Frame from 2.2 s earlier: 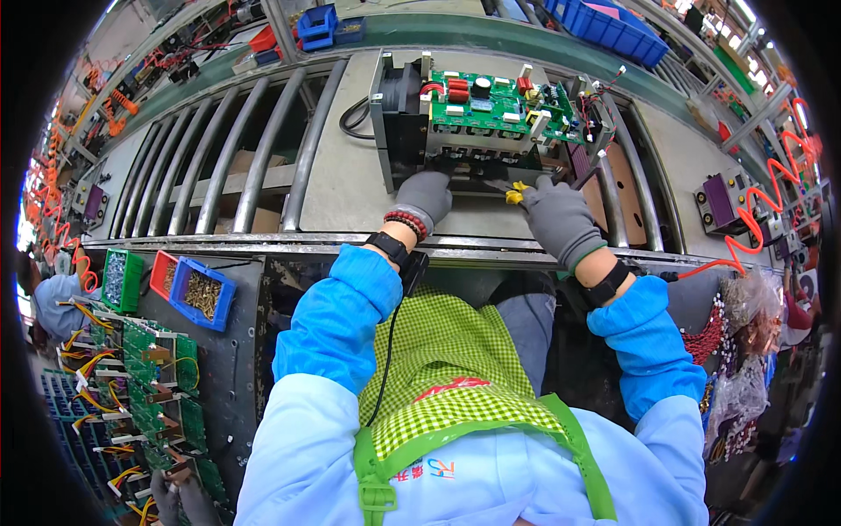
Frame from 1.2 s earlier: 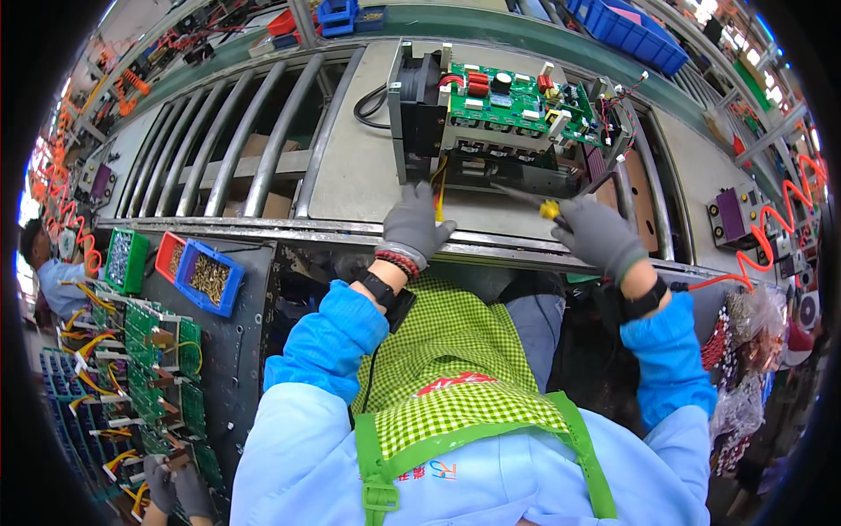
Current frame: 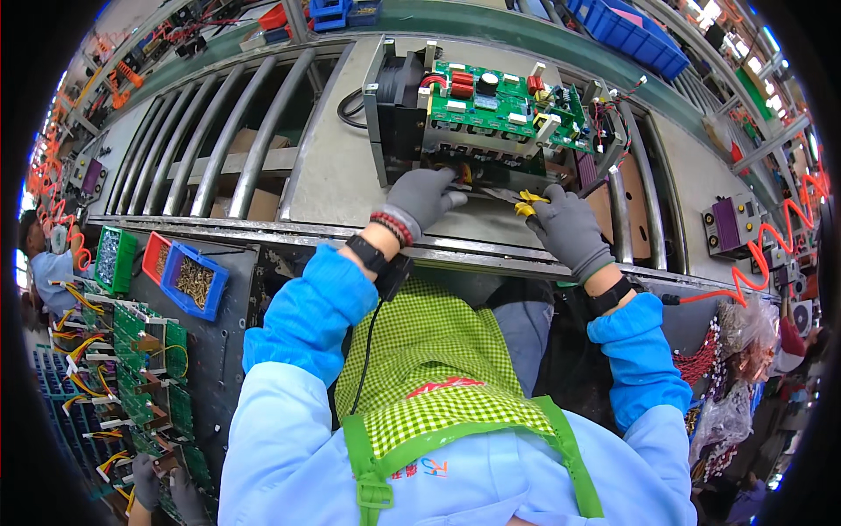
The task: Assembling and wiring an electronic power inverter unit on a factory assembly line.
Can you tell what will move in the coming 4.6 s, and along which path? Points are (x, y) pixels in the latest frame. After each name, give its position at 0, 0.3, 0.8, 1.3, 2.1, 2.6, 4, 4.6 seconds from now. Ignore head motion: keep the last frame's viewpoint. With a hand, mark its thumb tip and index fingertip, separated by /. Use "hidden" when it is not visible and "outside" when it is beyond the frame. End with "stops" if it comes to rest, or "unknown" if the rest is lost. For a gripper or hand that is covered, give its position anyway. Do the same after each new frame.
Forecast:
inverter unit with green circuit board: (489, 116) (489, 116) (489, 116) (489, 116) (459, 120) (422, 118) (397, 112) (397, 112)
yellow-handled needle-nose pliers: (522, 201) (519, 199) (512, 196) (514, 193) (530, 251) (675, 351) hidden hidden
yellow and red wire harness: (464, 174) (455, 170) (449, 166) (452, 165) (431, 165) hidden hidden hidden
thin black cable with small white connector: hidden hidden hidden hidden hidden hidden (460, 76) (478, 38)
left hand: (459, 199)/(445, 189) (447, 199)/(443, 177) (440, 193)/(434, 181) (438, 187)/(430, 184) (415, 195)/(404, 184) (523, 189)/(495, 165) (393, 19)/(386, 14) (460, 50)/(449, 50)
right hand: (532, 224)/(540, 211) (528, 215)/(536, 205) (528, 211)/(531, 203) (525, 216)/(534, 201) (549, 277)/(560, 265) (673, 362)/(681, 368) (492, 79)/(487, 74) (508, 22)/(497, 21)

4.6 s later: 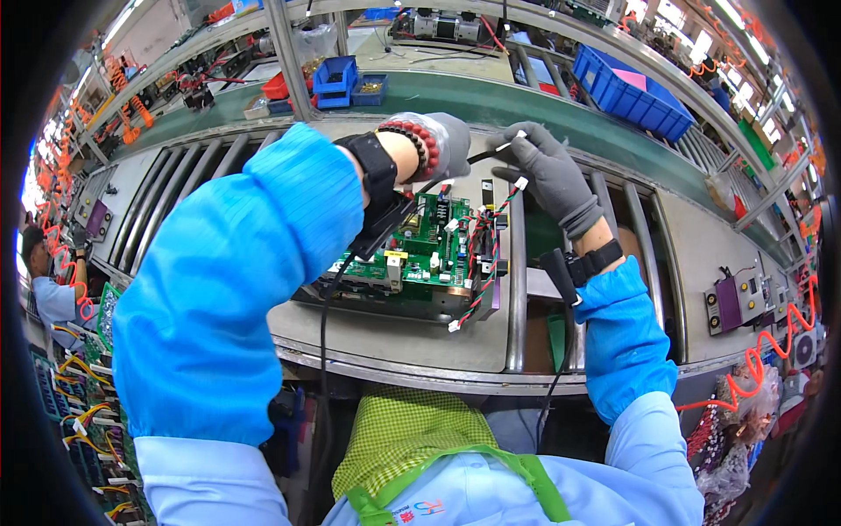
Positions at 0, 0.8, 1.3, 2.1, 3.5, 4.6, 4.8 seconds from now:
thin black cable with small white connector: (484, 155) (479, 195) hidden hidden hidden hidden hidden
left hand: (464, 170)/(451, 165) (452, 209)/(458, 206) (453, 206)/(467, 200) (474, 216)/(454, 203) (415, 194)/(420, 157) (504, 289)/(512, 297) (505, 280)/(514, 279)
right hand: (518, 137)/(506, 134) (491, 179)/(492, 172) (487, 219)/(477, 209) (483, 214)/(466, 202) (484, 241)/(481, 222) (524, 229)/(522, 217) (531, 232)/(531, 224)

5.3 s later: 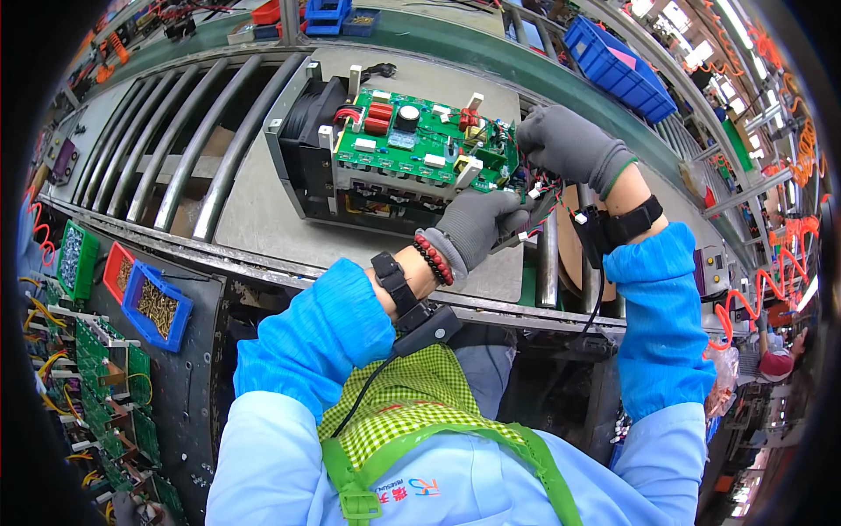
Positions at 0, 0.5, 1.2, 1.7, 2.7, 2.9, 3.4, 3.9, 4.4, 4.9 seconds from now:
left hand: (510, 195)/(518, 199) (506, 191)/(516, 190) (523, 188)/(531, 208) (515, 153)/(524, 173) (515, 192)/(525, 194) (513, 193)/(523, 196) (504, 197)/(514, 209) (526, 214)/(525, 221) (540, 108)/(529, 121) (524, 126)/(514, 120)
right hand: (536, 157)/(527, 148) (529, 149)/(520, 138) (543, 166)/(536, 161) (538, 157)/(528, 150) (530, 143)/(528, 135) (529, 142)/(524, 134) (558, 130)/(547, 121) (573, 132)/(558, 122) (543, 130)/(538, 122) (545, 139)/(541, 136)

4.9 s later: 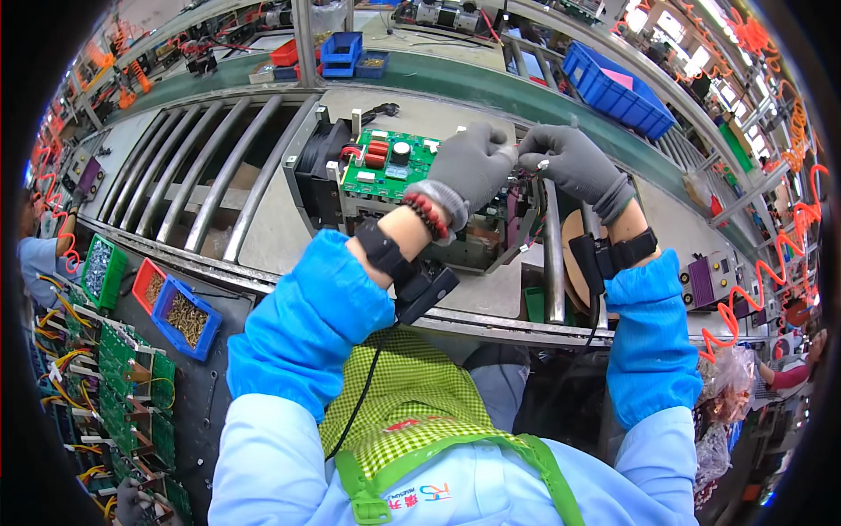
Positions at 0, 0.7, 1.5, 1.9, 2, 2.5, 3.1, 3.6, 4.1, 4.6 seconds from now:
left hand: (506, 154)/(499, 150) (503, 223)/(512, 226) (506, 233)/(512, 232) (501, 236)/(504, 239) (500, 245)/(507, 248) (521, 249)/(520, 249) (516, 251)/(515, 259) (483, 208)/(496, 205) stops
right hand: (526, 164)/(524, 161) (519, 171)/(523, 165) (518, 187)/(514, 180) (522, 182)/(516, 171) (540, 194)/(523, 182) (535, 244)/(530, 230) (514, 131)/(512, 127) (495, 150)/(497, 149) (496, 152)/(493, 149) (478, 149)/(481, 128)

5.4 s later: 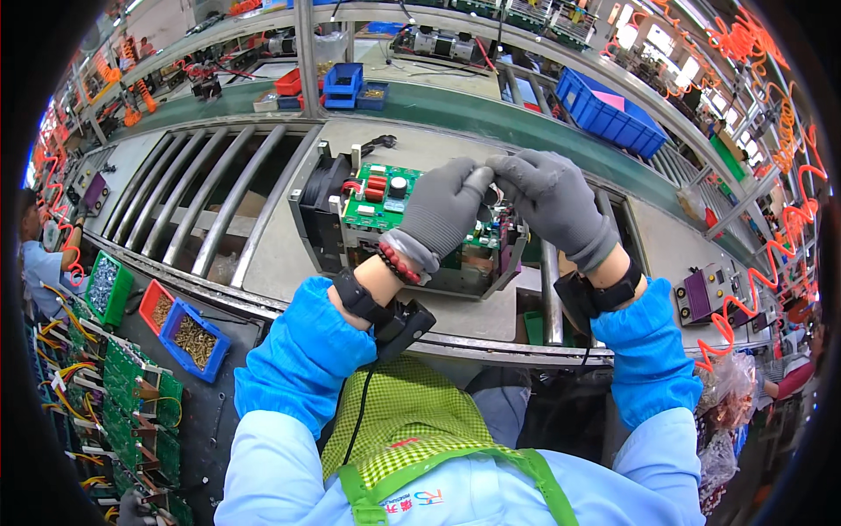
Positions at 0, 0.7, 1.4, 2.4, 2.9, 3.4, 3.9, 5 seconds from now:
inverter unit with green circuit board: (405, 214) (409, 217) (411, 217) (415, 210) (415, 210) (415, 210) (415, 210) (444, 227)
black-sleeved cable with wide white connector: hidden hidden hidden (460, 203) (469, 169) (453, 182) (462, 177) (507, 207)
left hand: (487, 175)/(485, 180) (492, 263)/(488, 282) (488, 261)/(497, 262) (439, 304)/(439, 283) (457, 151)/(441, 143) (467, 157)/(454, 154) (468, 154)/(463, 156) (521, 244)/(528, 244)
right hand: (506, 178)/(500, 164) (496, 180)/(500, 178) (498, 179)/(495, 178) (471, 215)/(463, 195) (482, 163)/(476, 150) (454, 177)/(444, 177) (476, 170)/(454, 174) (514, 206)/(513, 201)

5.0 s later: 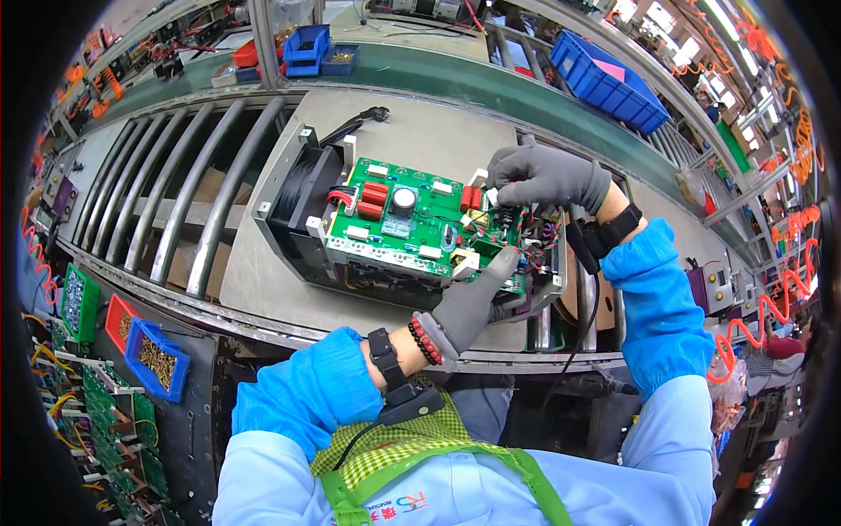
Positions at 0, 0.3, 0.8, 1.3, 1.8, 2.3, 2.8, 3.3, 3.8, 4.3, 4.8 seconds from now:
inverter unit with green circuit board: (410, 229) (416, 230) (408, 231) (407, 226) (381, 211) (378, 216) (384, 207) (392, 222) (379, 225) stops
red-black twisted jumper wire with white plugs: hidden hidden hidden hidden hidden hidden hidden hidden hidden (610, 334) (486, 339)
left hand: (509, 253)/(517, 249) (516, 257)/(520, 253) (507, 261)/(517, 259) (445, 259)/(456, 231) (390, 231)/(397, 198) (399, 233)/(397, 206) (424, 210)/(436, 199) (460, 226)/(476, 226) (477, 331)/(477, 324) (596, 304)/(611, 278) (510, 358)/(512, 351)
right hand: (502, 200)/(501, 190) (498, 208)/(504, 195) (484, 209)/(499, 189) (763, 367)/(771, 352) (663, 443)/(666, 434) (711, 426)/(710, 433) (674, 408)/(678, 411) (653, 421)/(655, 422) (739, 420)/(741, 422) (611, 397)/(621, 394) (509, 392)/(516, 379)

